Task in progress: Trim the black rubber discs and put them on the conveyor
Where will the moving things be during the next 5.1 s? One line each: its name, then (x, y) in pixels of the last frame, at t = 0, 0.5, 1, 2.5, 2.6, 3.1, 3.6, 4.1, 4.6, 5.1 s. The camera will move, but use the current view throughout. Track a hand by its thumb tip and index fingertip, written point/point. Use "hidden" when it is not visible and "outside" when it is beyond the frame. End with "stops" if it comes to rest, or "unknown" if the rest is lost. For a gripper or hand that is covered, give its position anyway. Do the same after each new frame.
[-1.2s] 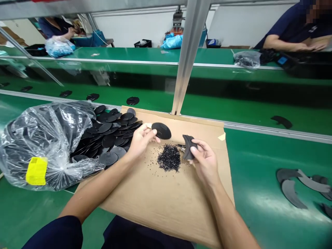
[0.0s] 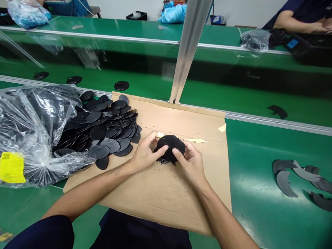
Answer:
black oval rubber disc: (170, 147) (172, 149) (169, 155) (168, 157) (167, 157) (168, 158) stops
curved black rubber piece: (176, 144) (171, 148) (167, 151) hidden hidden (166, 154) (166, 154) (165, 156) stops
left hand: (167, 145)/(164, 140) (170, 148)/(172, 138) (171, 156)/(174, 148) (168, 149)/(171, 146) (168, 150)/(171, 143) (171, 160)/(175, 150) (172, 161)/(174, 152) (172, 163)/(175, 153) stops
right hand: (173, 147)/(174, 145) (172, 147)/(174, 148) (170, 153)/(167, 152) (169, 152)/(174, 163) (170, 152)/(171, 161) (169, 157)/(166, 156) (169, 158)/(164, 156) (170, 158)/(165, 156) stops

